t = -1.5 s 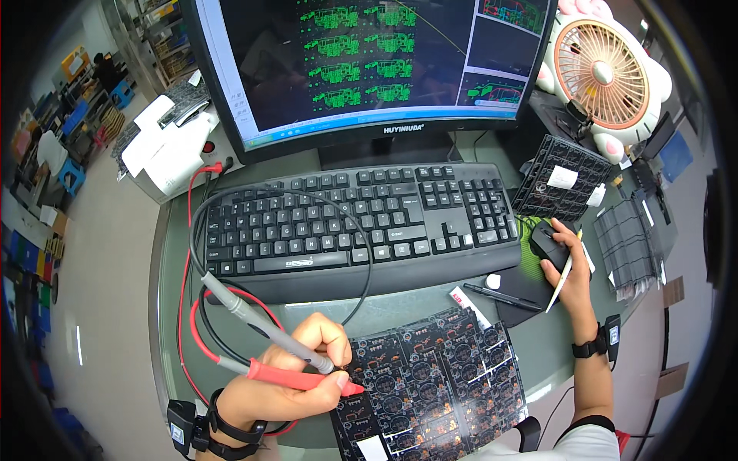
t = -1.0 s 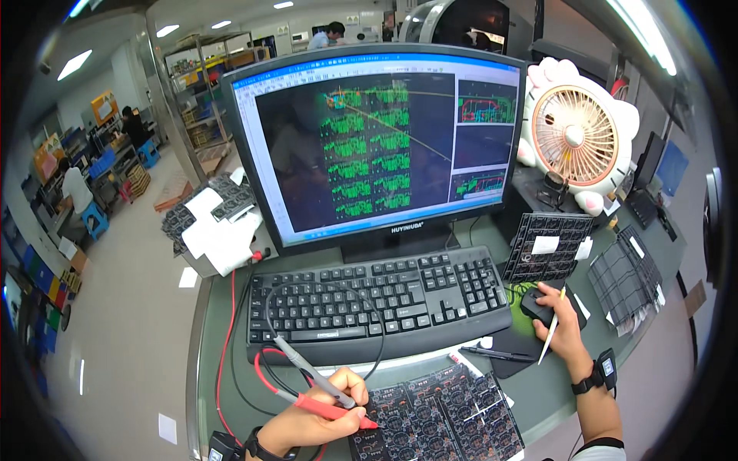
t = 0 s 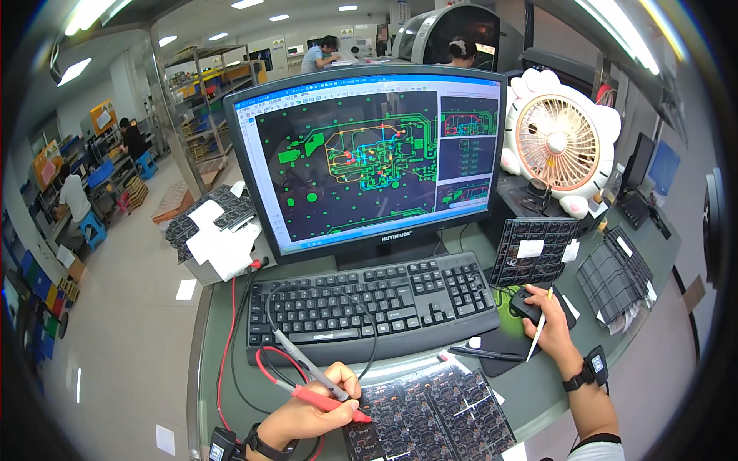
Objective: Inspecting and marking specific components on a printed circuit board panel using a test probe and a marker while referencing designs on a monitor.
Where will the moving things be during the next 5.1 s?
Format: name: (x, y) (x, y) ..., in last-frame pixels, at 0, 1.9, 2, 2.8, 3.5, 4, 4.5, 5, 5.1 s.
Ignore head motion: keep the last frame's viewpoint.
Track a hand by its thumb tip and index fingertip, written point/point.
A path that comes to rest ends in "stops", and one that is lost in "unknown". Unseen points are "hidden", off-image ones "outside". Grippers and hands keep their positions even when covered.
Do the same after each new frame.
red test probe: (323, 402) (323, 406) (323, 407) (310, 392) (321, 416) (324, 419) (325, 419) (328, 425) (329, 426)
gray test probe: (312, 368) (447, 370) (446, 373) (451, 389) (449, 388) (449, 390) (448, 391) (444, 395) (444, 396)
white craft knife with yellow collar: (540, 325) (464, 386) (462, 387) (456, 395) (455, 395) (453, 396) (451, 396) (444, 402) (441, 405)
left hand: (360, 406)/(349, 392) (361, 411)/(350, 395) (361, 412)/(349, 395) (346, 401)/(323, 387) (360, 415)/(341, 401) (363, 420)/(345, 402) (364, 420)/(345, 403) (367, 422)/(349, 406) (370, 422)/(351, 406)
right hand: (527, 323)/(531, 303) (416, 402)/(421, 392) (416, 405)/(419, 393) (417, 415)/(420, 404) (416, 417)/(417, 402) (416, 420)/(416, 404) (413, 417)/(416, 403) (406, 421)/(414, 406) (405, 423)/(412, 407)

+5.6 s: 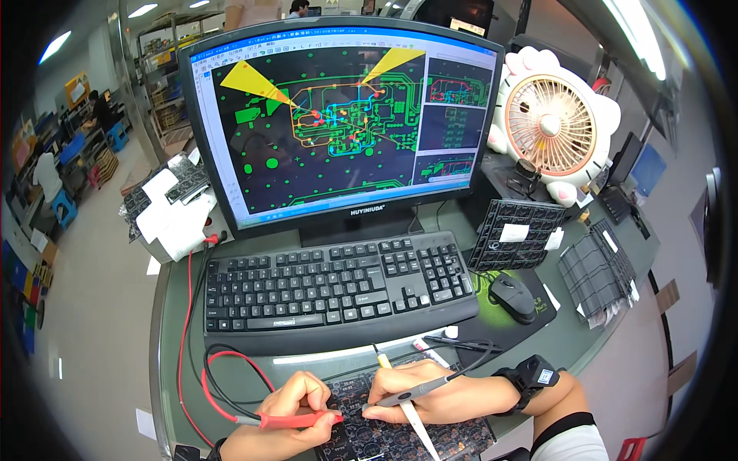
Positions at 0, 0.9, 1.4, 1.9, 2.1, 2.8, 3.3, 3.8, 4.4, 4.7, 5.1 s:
red test probe: (294, 421) (294, 422) (294, 422) (293, 424) (293, 425) (293, 431) (293, 434) (295, 435) (297, 435) stops
gray test probe: (411, 393) (409, 399) (409, 399) (410, 399) (411, 400) (435, 383) (435, 395) stops
white craft knife with yellow collar: (407, 407) (405, 412) (406, 412) (406, 411) (408, 411) (435, 396) (438, 401) stops
right hand: (370, 419)/(381, 402) (369, 424)/(379, 407) (367, 425)/(383, 405) (370, 424)/(377, 409) (370, 424)/(378, 408) (392, 415)/(398, 400) (394, 420)/(403, 408) (395, 422)/(399, 408) stops

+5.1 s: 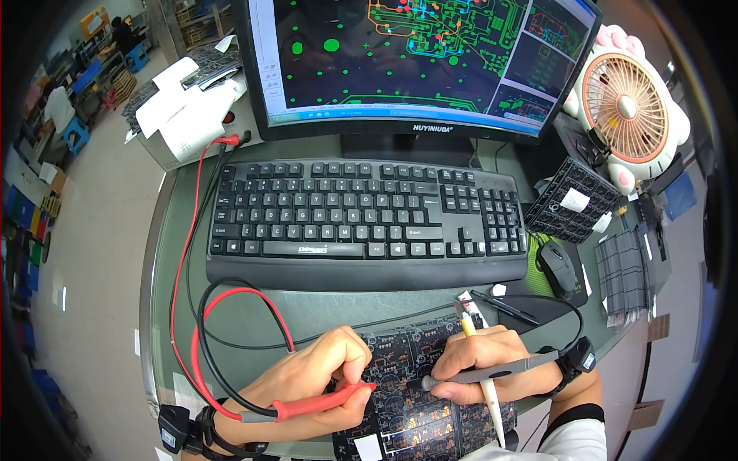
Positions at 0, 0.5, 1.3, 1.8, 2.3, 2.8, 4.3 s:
red test probe: (319, 403) (315, 395) (310, 374) (309, 374) (310, 375) (311, 374) (309, 391)
gray test probe: (489, 372) (481, 371) (466, 358) (465, 358) (465, 357) (468, 357) (480, 373)
white craft knife with yellow collar: (485, 378) (480, 382) (467, 374) (466, 373) (467, 372) (467, 373) (478, 384)
left hand: (366, 396)/(349, 375) (360, 392)/(345, 372) (356, 379)/(342, 361) (358, 377)/(341, 360) (357, 378)/(341, 362) (357, 379)/(342, 362) (364, 391)/(344, 370)
right hand: (431, 398)/(441, 380) (432, 396)/(439, 380) (424, 386)/(429, 370) (423, 385)/(426, 368) (423, 386)/(427, 367) (422, 387)/(429, 369) (430, 399)/(438, 379)

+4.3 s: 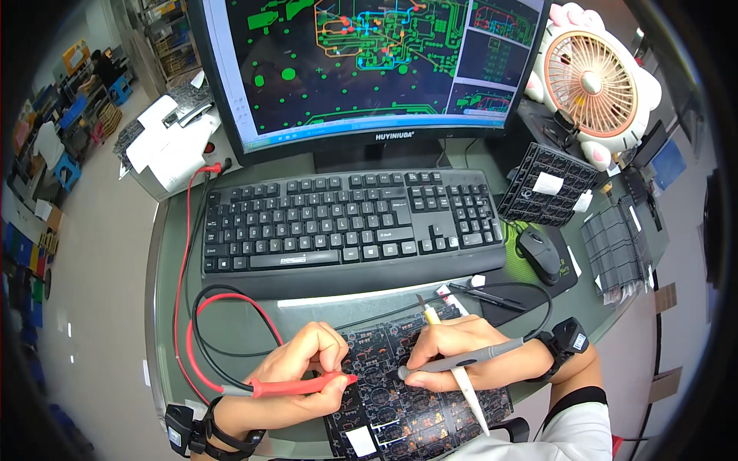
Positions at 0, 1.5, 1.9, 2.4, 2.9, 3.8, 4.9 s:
red test probe: (297, 386) (303, 395) (287, 339) (297, 374) (298, 374) (307, 392) (292, 364)
gray test probe: (459, 360) (457, 364) (458, 362) (457, 362) (458, 362) (460, 381) (463, 383)
left hand: (349, 384)/(327, 365) (352, 388)/(331, 369) (337, 365)/(307, 342) (353, 376)/(325, 365) (351, 376)/(327, 364) (360, 380)/(335, 371) (348, 373)/(318, 355)

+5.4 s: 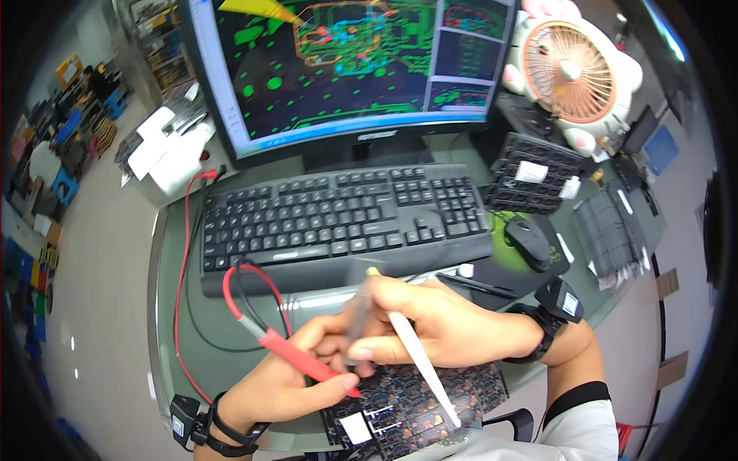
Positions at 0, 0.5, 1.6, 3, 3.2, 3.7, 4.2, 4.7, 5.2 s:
red test probe: (303, 362) (253, 352) (257, 379) (244, 358) (251, 368) (329, 398) (333, 369) (336, 373) (334, 378)
gray test probe: (359, 320) (222, 321) (269, 364) (246, 344) (242, 346) (318, 371) (353, 344) (356, 348) (355, 352)
white craft knife with yellow collar: (414, 346) (491, 324) (486, 342) (463, 434) (579, 363) (549, 336) (555, 331) (491, 339) (516, 326)
black circuit board panel: (415, 378) (415, 378) (415, 378) (425, 366) (479, 295) (433, 306) (396, 380) stops
white paint marker: (439, 290) (439, 290) (443, 307) (448, 430) (575, 363) (545, 310) (536, 298) (476, 313) (499, 293)
small white marker cap: hidden hidden (318, 387) (271, 316) (268, 318) (356, 355) (379, 356) stops
left hand: (355, 383)/(363, 331) (236, 306)/(257, 349) (294, 395)/(314, 436) (239, 325)/(300, 372) (242, 334)/(314, 365) (339, 383)/(395, 389) (374, 371)/(351, 395) (380, 381)/(354, 400) (377, 385)/(349, 403)
right hand: (358, 355)/(359, 324) (476, 320)/(474, 301) (385, 342)/(405, 327) (440, 430)/(431, 423) (544, 348)/(549, 331) (512, 300)/(507, 293) (526, 290)/(514, 294) (449, 326)/(465, 316) (471, 306)/(472, 301)

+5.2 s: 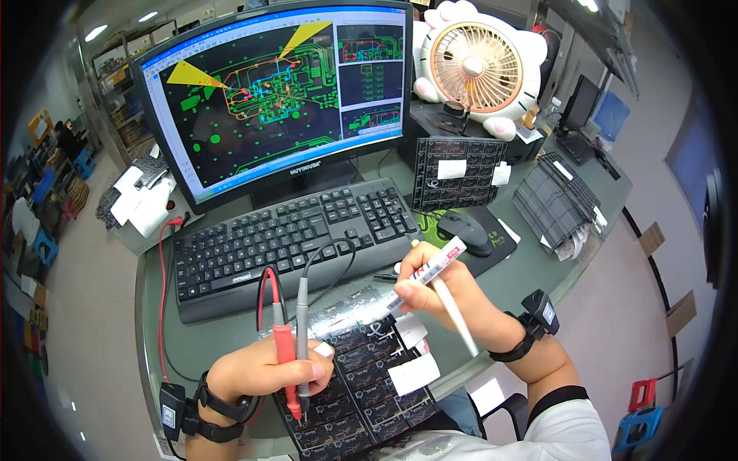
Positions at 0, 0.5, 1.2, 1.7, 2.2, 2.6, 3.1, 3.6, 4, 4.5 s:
red test probe: (287, 365) (288, 368) (249, 358) (300, 365) (314, 375) (316, 377) (324, 380) (330, 384) stops
gray test probe: (302, 341) (304, 342) (260, 331) (318, 341) (333, 342) (338, 342) (345, 346) (354, 353) stops
white craft knife with yellow collar: (447, 302) (421, 313) (454, 261) (480, 325) (457, 349) (448, 358) (456, 357) (454, 354) (457, 354) (464, 350)
white paint marker: (424, 275) (368, 306) (438, 253) (397, 300) stops
small white marker cap: (324, 349) (321, 350) (428, 204) hidden hidden hidden hidden hidden hidden hidden
left hand: (322, 367)/(308, 391) (321, 373)/(308, 394) (285, 367)/(280, 395) (336, 369)/(319, 395) (344, 382)/(330, 394) (348, 384)/(335, 396) (350, 386)/(333, 398) (352, 392)/(336, 401) (349, 397)/(336, 402) (354, 393)/(341, 400)
right hand: (395, 289)/(401, 287) (359, 315)/(359, 313) (421, 250)/(434, 248) (428, 328)/(415, 315) (412, 359)/(410, 343) (408, 358)/(413, 347) (417, 357)/(422, 351) (416, 359)/(421, 350) (418, 358)/(425, 351) (421, 356)/(427, 349)

